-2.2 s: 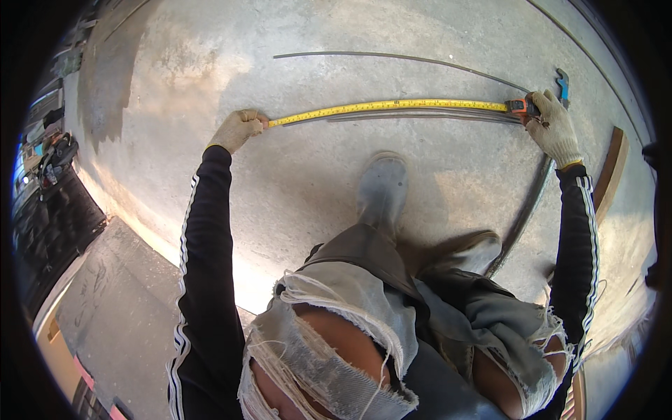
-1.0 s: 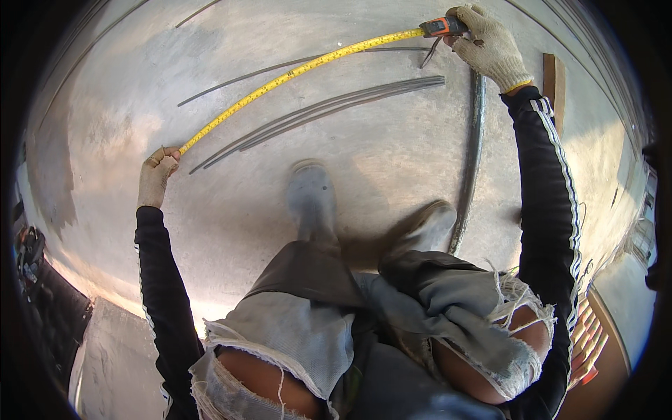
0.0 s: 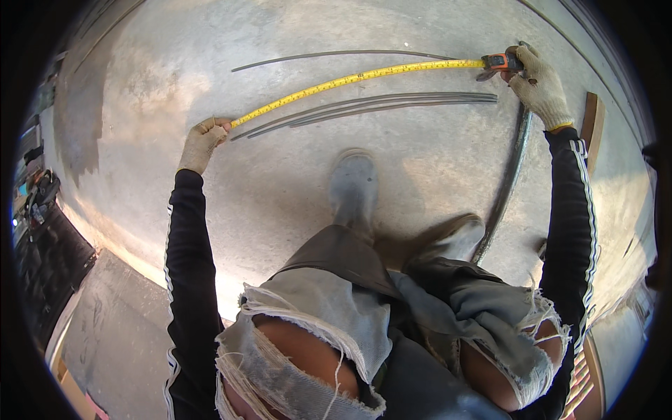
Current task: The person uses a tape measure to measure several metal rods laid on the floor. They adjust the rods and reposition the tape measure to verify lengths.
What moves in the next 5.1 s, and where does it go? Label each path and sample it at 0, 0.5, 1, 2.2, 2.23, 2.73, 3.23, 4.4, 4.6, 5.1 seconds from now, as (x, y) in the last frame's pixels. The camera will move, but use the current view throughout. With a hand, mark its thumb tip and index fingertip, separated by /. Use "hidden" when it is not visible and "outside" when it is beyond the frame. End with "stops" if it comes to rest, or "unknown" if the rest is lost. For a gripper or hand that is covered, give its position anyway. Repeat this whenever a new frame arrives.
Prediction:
orange and black tape measure: (501, 63) (590, 118) (580, 199) (551, 171) (551, 170) (547, 169) (543, 166) (536, 168) (533, 165) (533, 161)
long thin metal rod: (361, 99) (361, 99) (371, 99) (292, 6) (293, 7) (299, 27) (308, 50) (318, 55) (313, 51) (321, 62)
left hand: (222, 129)/(230, 128) (246, 35)/(257, 30) (374, 107)/(374, 97) outside outside (251, 0)/(252, 2) (274, 37)/(274, 37) (276, 53)/(279, 51) (269, 48)/(271, 46) (283, 64)/(287, 62)
right hand: (510, 72)/(509, 54) (584, 124)/(593, 113) (578, 202)/(581, 200) (552, 177)/(552, 172) (552, 177)/(552, 172) (548, 173)/(549, 168) (544, 172)/(546, 165) (537, 172)/(538, 168) (536, 171)/(536, 167) (531, 168)/(534, 162)

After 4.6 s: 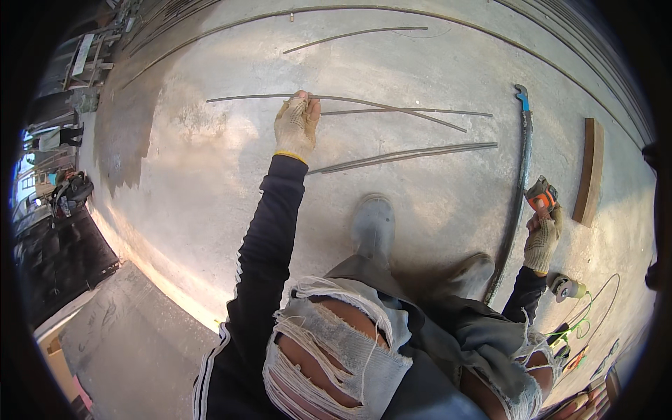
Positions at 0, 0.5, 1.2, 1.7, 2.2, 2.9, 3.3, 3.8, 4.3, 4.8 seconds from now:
orange and black tape measure: (541, 195) (540, 191) (533, 188) (495, 185) (453, 193) (488, 138) (486, 138) (483, 131) (483, 129) (492, 130)
long thin metal rod: (339, 99) (346, 109) (384, 132) stops
left hand: (298, 94)/(301, 93) (312, 110)/(315, 108) (365, 132)/(369, 132) (415, 151)/(413, 151) (434, 186)/(432, 188) (260, 142)/(263, 141) (270, 145)/(271, 144) stops
right hand: (543, 201)/(544, 197) (538, 198)/(542, 192) (528, 191)/(533, 186) (491, 196)/(505, 182) (457, 207)/(463, 187) (496, 150)/(499, 132) (493, 149)/(494, 130) (490, 140)/(493, 122) (492, 141)/(495, 124) (500, 139)/(503, 125)

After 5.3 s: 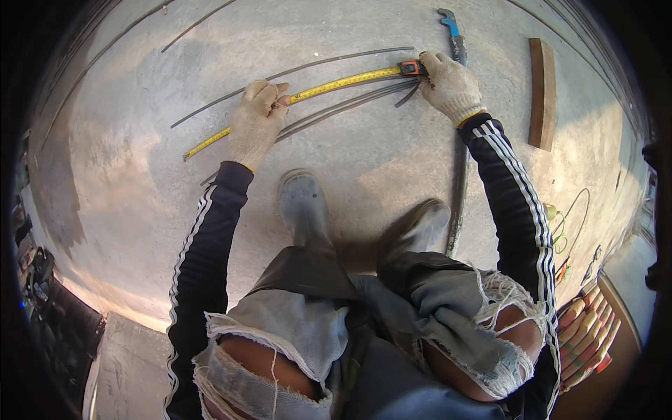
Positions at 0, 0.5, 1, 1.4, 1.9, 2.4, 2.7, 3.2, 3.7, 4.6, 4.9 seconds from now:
orange and black tape measure: (412, 68) (410, 69) (416, 66) (415, 66) (417, 67) (417, 67) (417, 66) (417, 67) (411, 67) (436, 75) (459, 95)
left hand: (286, 102)/(281, 92) (343, 89)/(337, 85) (342, 89)/(343, 82) (342, 88)/(340, 84) (343, 88)/(340, 85) (342, 89)/(340, 85) (343, 89)/(341, 85) (342, 88)/(342, 85) (345, 88)/(342, 85) (287, 146)/(284, 136) (279, 148)/(274, 142)
right hand: (426, 77)/(424, 60) (425, 76)/(423, 58) (384, 96)/(382, 89) (369, 92)/(369, 85) (360, 91)/(367, 91) (359, 97)/(364, 95) (359, 95)/(364, 92) (358, 96)/(363, 93) (415, 57)/(407, 47) (450, 85)/(447, 70) (469, 106)/(471, 90)

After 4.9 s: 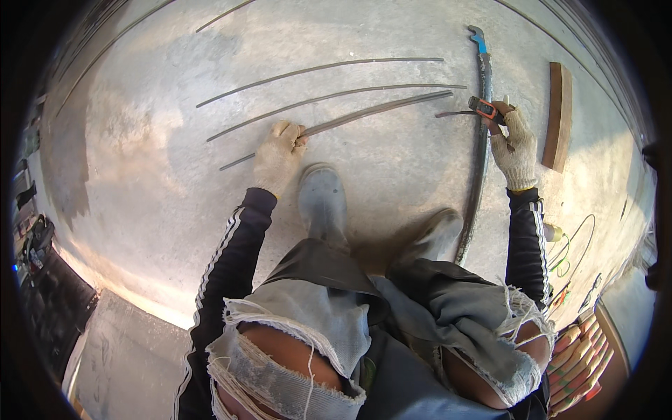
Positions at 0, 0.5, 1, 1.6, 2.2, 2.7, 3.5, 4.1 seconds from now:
orange and black tape measure: (484, 109) (483, 113) (477, 114) (480, 113) (476, 113) (425, 108) (390, 169) (390, 168)
long thin metal rod: (333, 96) (333, 96) (333, 96) (335, 93) (330, 74) stops
medium-length thin metal rod: (333, 122) (331, 108) (343, 116) (352, 114) (354, 101) (340, 101) (330, 109) (330, 109)
short thin metal rod: (356, 117) (361, 109) (375, 111) (386, 130) (386, 130) (386, 130) (355, 135) (345, 139)
left hand: (304, 141)/(300, 134) (299, 121)/(295, 118) (311, 130)/(308, 126) (332, 122)/(329, 117) (327, 113)/(326, 106) (306, 116)/(304, 111) (323, 156)/(328, 145) (345, 155)/(345, 142)
right hand: (493, 120)/(495, 105) (490, 126)/(495, 111) (483, 128)/(490, 112) (485, 126)/(494, 111) (481, 126)/(490, 110) (435, 122)/(437, 101) (406, 181)/(398, 161) (403, 178)/(395, 159)

